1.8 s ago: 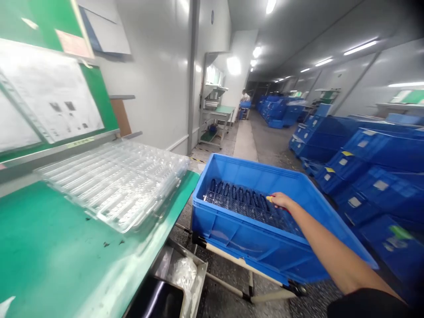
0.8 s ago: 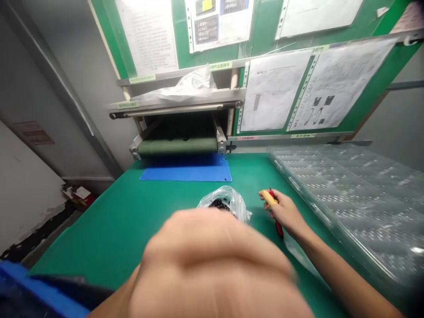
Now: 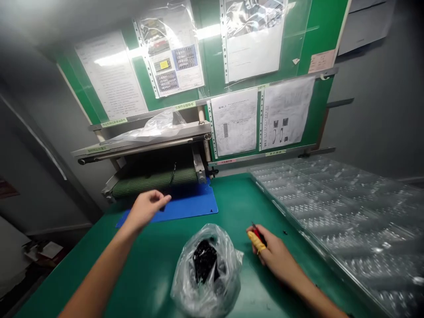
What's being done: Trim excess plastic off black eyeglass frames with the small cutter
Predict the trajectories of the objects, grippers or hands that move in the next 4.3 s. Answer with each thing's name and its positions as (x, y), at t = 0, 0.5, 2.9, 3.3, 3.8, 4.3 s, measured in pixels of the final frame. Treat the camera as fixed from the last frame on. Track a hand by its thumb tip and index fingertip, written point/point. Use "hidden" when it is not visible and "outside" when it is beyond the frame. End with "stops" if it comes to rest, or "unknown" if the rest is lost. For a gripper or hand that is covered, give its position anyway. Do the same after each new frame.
red craft knife: (259, 236) outside hidden hidden hidden hidden
black plastic frame: (170, 185) outside hidden hidden hidden hidden
left hand: (172, 195)/(163, 204) outside unknown
right hand: (255, 242)/(249, 234) outside unknown

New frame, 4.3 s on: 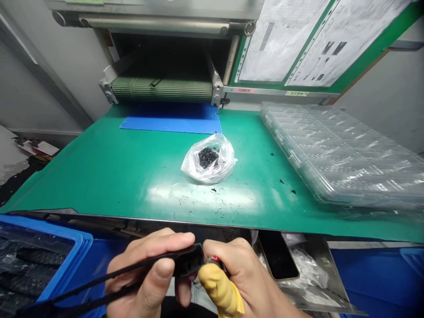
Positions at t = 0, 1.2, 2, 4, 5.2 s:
red craft knife: (216, 262) (204, 277) (204, 270) (198, 244) (275, 208)
black plastic frame: (126, 281) (186, 248) (192, 253) (140, 273) (250, 181)
black plastic frame: (157, 81) (157, 81) (157, 81) (157, 81) (161, 125)
left hand: (184, 260)/(187, 240) (179, 237)/(161, 287) (189, 232)/(173, 286) (174, 264)/(178, 246) (170, 132)/(165, 128)
right hand: (197, 282)/(210, 296) (201, 286)/(219, 284) (204, 277)/(221, 289) (209, 251)/(204, 261) (261, 206)/(260, 202)

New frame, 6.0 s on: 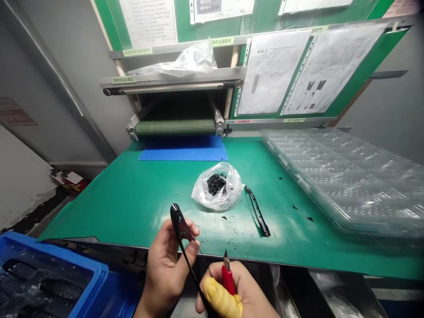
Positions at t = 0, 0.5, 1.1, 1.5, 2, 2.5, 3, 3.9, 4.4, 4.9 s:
red craft knife: (267, 262) (224, 284) (244, 267) (243, 280) (273, 237) (257, 253) (264, 261) (282, 242) (283, 233) (262, 272)
black plastic frame: (189, 256) (175, 257) (214, 279) (216, 287) (212, 237) (245, 227) (230, 281) (216, 257) (236, 191) (212, 243)
left hand: (189, 232)/(185, 223) (183, 240)/(177, 238) (208, 282)/(220, 279) (218, 286)/(223, 299) (235, 225)/(238, 226) (247, 221)/(250, 222) (235, 265)/(241, 272) (256, 241)/(258, 244) (220, 180)/(234, 183) (230, 213)/(237, 269)

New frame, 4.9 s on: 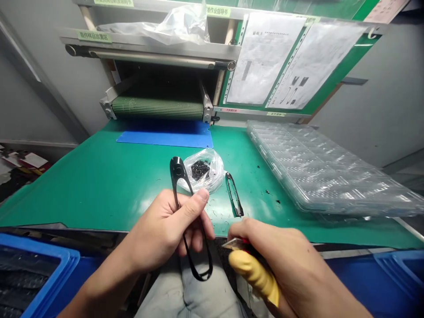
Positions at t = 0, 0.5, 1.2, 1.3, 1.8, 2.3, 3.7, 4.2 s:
red craft knife: (237, 244) (220, 245) (219, 247) (219, 245) (220, 249) (247, 255) (237, 249) (240, 247)
black plastic frame: (191, 221) (196, 254) (196, 251) (196, 251) (197, 254) (196, 236) (197, 216) (199, 219)
left hand: (211, 191)/(214, 243) (220, 212)/(201, 287) (218, 210)/(205, 268) (218, 209)/(205, 265) (221, 215)/(203, 283) (213, 204)/(205, 259) (206, 226)/(204, 230) (204, 211)/(205, 223)
right hand: (237, 251)/(237, 258) (240, 244)/(233, 260) (246, 252)/(239, 269) (249, 250)/(243, 269) (253, 254)/(236, 260) (217, 259)/(223, 265) (202, 253)/(219, 264) (212, 246)/(223, 261)

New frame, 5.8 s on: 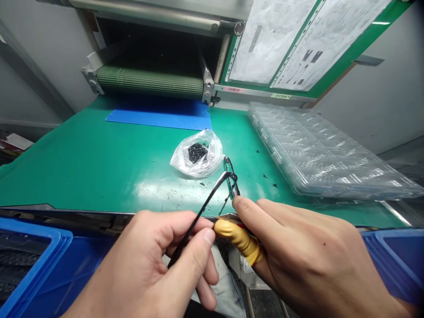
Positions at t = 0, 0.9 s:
left hand: (222, 228)/(215, 282) (211, 225)/(205, 268)
right hand: (254, 221)/(244, 231) (237, 221)/(242, 240)

